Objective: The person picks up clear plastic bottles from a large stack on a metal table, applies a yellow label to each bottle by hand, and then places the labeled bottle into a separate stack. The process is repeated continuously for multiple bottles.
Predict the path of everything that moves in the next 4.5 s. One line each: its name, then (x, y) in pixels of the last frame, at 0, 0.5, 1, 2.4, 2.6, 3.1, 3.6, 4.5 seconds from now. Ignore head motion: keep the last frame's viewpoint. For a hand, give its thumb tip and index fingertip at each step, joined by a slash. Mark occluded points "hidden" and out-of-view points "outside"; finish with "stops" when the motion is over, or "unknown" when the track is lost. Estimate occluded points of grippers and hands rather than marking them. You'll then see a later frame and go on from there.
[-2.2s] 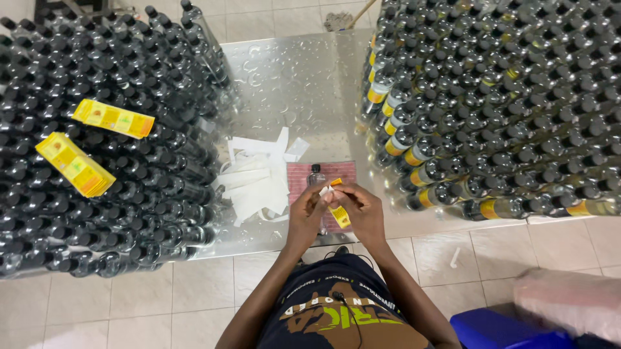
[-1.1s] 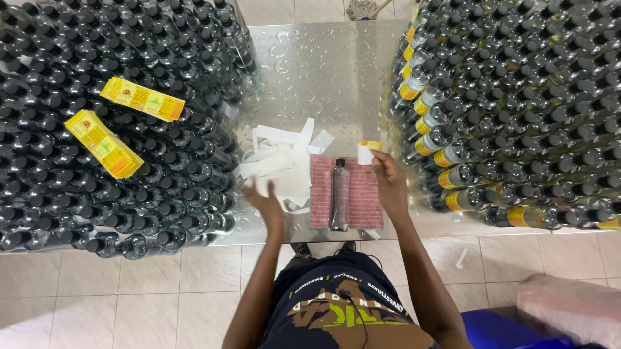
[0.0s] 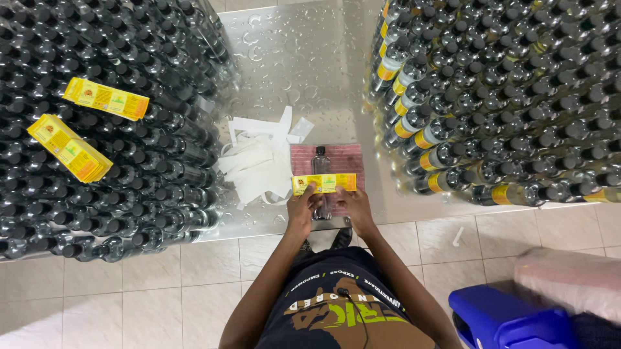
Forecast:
clear plastic bottle with black cap: (321, 184) (321, 184) (321, 184) (322, 184) (321, 186) (330, 209) (335, 184) (342, 189)
yellow label: (324, 183) (326, 186) (325, 187) (325, 184) (321, 186) (337, 212) (341, 204) (347, 191)
left hand: (315, 183)/(313, 187) (318, 182)/(312, 185) (316, 183)/(311, 186) (311, 184)/(298, 183) (276, 167)/(287, 162) (320, 156)/(318, 170) (333, 147)/(335, 160) (274, 125)/(317, 135)
right hand: (335, 186)/(337, 183) (334, 184)/(339, 184) (334, 186)/(338, 185) (321, 201)/(351, 182) (332, 208)/(349, 180) (359, 186)/(365, 154) (325, 186)/(363, 139) (355, 217)/(340, 215)

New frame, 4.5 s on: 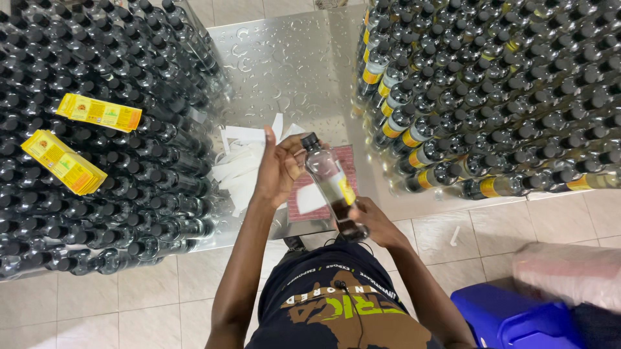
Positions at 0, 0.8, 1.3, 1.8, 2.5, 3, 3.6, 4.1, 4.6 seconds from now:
clear plastic bottle with black cap: (334, 188) (311, 178) (340, 176) (393, 189) (472, 193) (465, 194) stops
yellow label: (340, 191) (316, 186) (341, 187) (383, 192) (458, 196) stops
clear plastic bottle with black cap: hidden hidden hidden hidden hidden hidden (183, 136) (305, 162) (324, 187)
yellow label: hidden hidden hidden hidden (96, 109) (96, 109) (104, 116) (174, 132) (307, 178)
left hand: (265, 129)/(307, 136) (287, 152)/(303, 155) (338, 165)/(333, 151) (403, 211)/(400, 173) (241, 180)/(239, 170) (147, 128)/(128, 110) (124, 127)/(120, 122) (154, 133)/(145, 126) (282, 167)/(281, 156)
right hand: (349, 215)/(334, 214) (310, 216)/(330, 180) (341, 201)/(341, 177) (395, 193)/(404, 180) (485, 191)/(498, 186) (350, 154)/(347, 149) (180, 155)/(179, 129) (294, 163)/(313, 160) (318, 184)/(325, 182)

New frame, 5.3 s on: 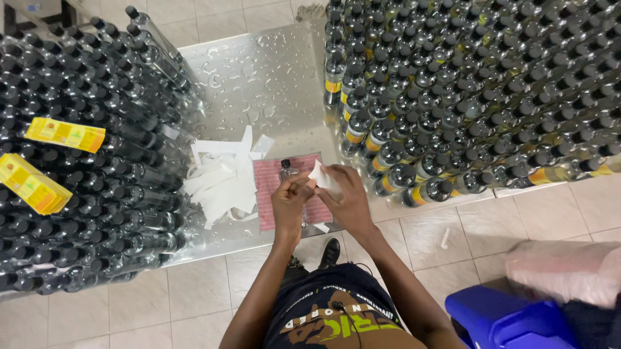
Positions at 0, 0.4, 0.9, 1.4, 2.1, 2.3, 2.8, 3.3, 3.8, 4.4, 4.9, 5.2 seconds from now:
yellow label: (326, 180) (305, 184) (269, 186) (260, 186) (268, 183) (278, 180) (278, 188) (280, 210) (265, 180) (277, 160) (280, 194) (284, 194)
white label backing strip: hidden hidden (279, 186) (283, 187) (270, 201) (273, 201) (282, 193) (278, 198) (242, 194) (217, 187) hidden hidden
left hand: (314, 181)/(308, 171) (296, 180)/(292, 169) (278, 181)/(280, 173) (251, 183)/(253, 174) (265, 183)/(255, 162) (255, 195)/(259, 184) (282, 198)/(286, 177) (273, 190)/(281, 187) (219, 198)/(225, 186) (222, 204)/(222, 203) (271, 190)/(273, 193) (273, 194)/(275, 198)
right hand: (315, 189)/(324, 167) (297, 188)/(306, 168) (279, 193)/(281, 174) (307, 190)/(307, 186) (286, 181)/(283, 177) (299, 177)/(296, 175) (291, 187)/(291, 184) (280, 197)/(280, 191) (297, 180)/(297, 177) (296, 169)/(294, 158) (306, 203)/(303, 188) (317, 216)/(318, 200)

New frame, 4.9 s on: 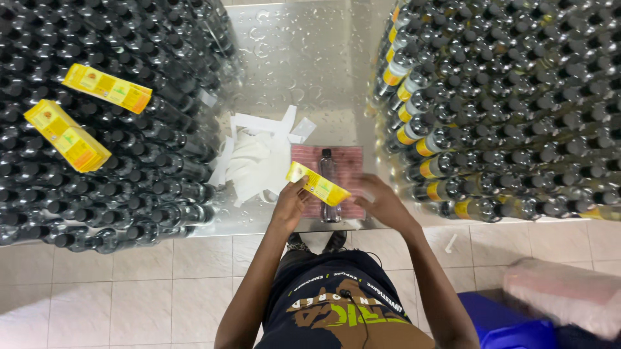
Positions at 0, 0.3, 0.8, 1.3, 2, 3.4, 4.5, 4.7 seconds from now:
clear plastic bottle with black cap: (329, 187) (329, 187) (329, 187) (329, 187) (329, 187) (303, 215) (327, 197) (329, 198)
yellow label: (318, 184) (325, 187) (331, 189) (331, 187) (331, 186) (301, 211) (333, 205) (339, 203)
left hand: (307, 177)/(306, 180) (311, 183)/(310, 187) (320, 185)/(315, 187) (323, 184)/(318, 186) (322, 183)/(317, 186) (252, 177)/(276, 156) (321, 168)/(324, 176) (315, 170)/(316, 175)
right hand: (349, 200)/(348, 184) (353, 213)/(353, 195) (340, 187)/(342, 188) (341, 184)/(346, 182) (340, 182)/(344, 181) (329, 232)/(324, 197) (326, 200)/(341, 161) (328, 214)/(346, 168)

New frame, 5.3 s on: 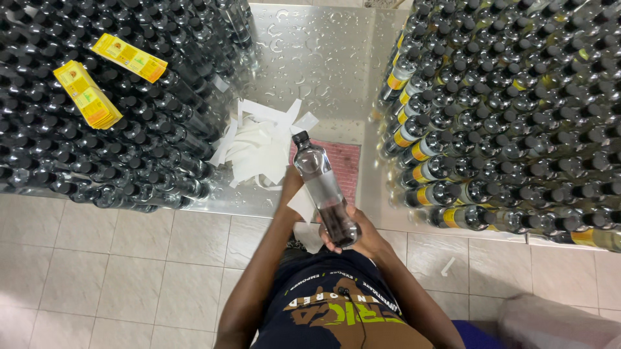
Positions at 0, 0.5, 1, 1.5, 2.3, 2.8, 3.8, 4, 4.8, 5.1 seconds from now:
clear plastic bottle with black cap: (325, 191) (311, 182) (316, 180) (347, 166) (393, 6) (391, 11) (399, 4) stops
yellow label: (321, 191) (316, 189) (321, 187) (337, 175) (392, 6) (393, 7) stops
clear plastic bottle with black cap: hidden hidden hidden hidden hidden hidden (299, 95) (318, 158) (312, 168) (312, 168)
yellow label: hidden hidden hidden hidden (133, 60) (133, 60) (133, 60) (133, 60) (286, 142) (323, 167)
left hand: (291, 149)/(309, 150) (297, 152)/(303, 149) (289, 154)/(310, 150) (360, 186)/(343, 152) (203, 143)/(205, 131) (151, 84)/(138, 59) (176, 92)/(159, 75) (166, 88)/(162, 80) (280, 147)/(274, 134) (311, 167)/(310, 156)
right hand: (349, 203)/(320, 223) (314, 215)/(336, 192) (315, 220)/(336, 189) (347, 165)/(358, 137) outside (376, 3)/outside (286, 103)/(308, 107) (301, 157)/(324, 163) (279, 161)/(286, 138) (314, 174)/(321, 156)

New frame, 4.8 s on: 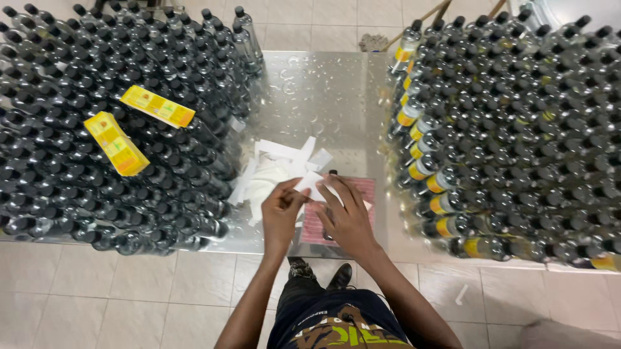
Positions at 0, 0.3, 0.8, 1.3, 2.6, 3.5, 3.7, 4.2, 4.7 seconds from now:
yellow label: (312, 186) (350, 210) (330, 205) (308, 211) (338, 199) (328, 212) (324, 196) (341, 173) (312, 203)
white label backing strip: hidden hidden hidden (317, 202) (325, 216) (325, 204) (298, 196) (266, 189) hidden
left hand: (308, 191)/(301, 179) (340, 211)/(336, 200) (326, 212)/(327, 202) (305, 209)/(305, 198) (292, 207)/(300, 206) (317, 191)/(324, 186) (281, 186)/(287, 182) (260, 198)/(237, 196) (305, 197)/(305, 196)
right hand: (310, 206)/(316, 184) (345, 218)/(351, 201) (333, 219)/(336, 201) (322, 204)/(323, 201) (355, 193)/(348, 189) (332, 198)/(329, 192) (342, 190)/(338, 186) (354, 178)/(349, 174) (338, 219)/(332, 214)

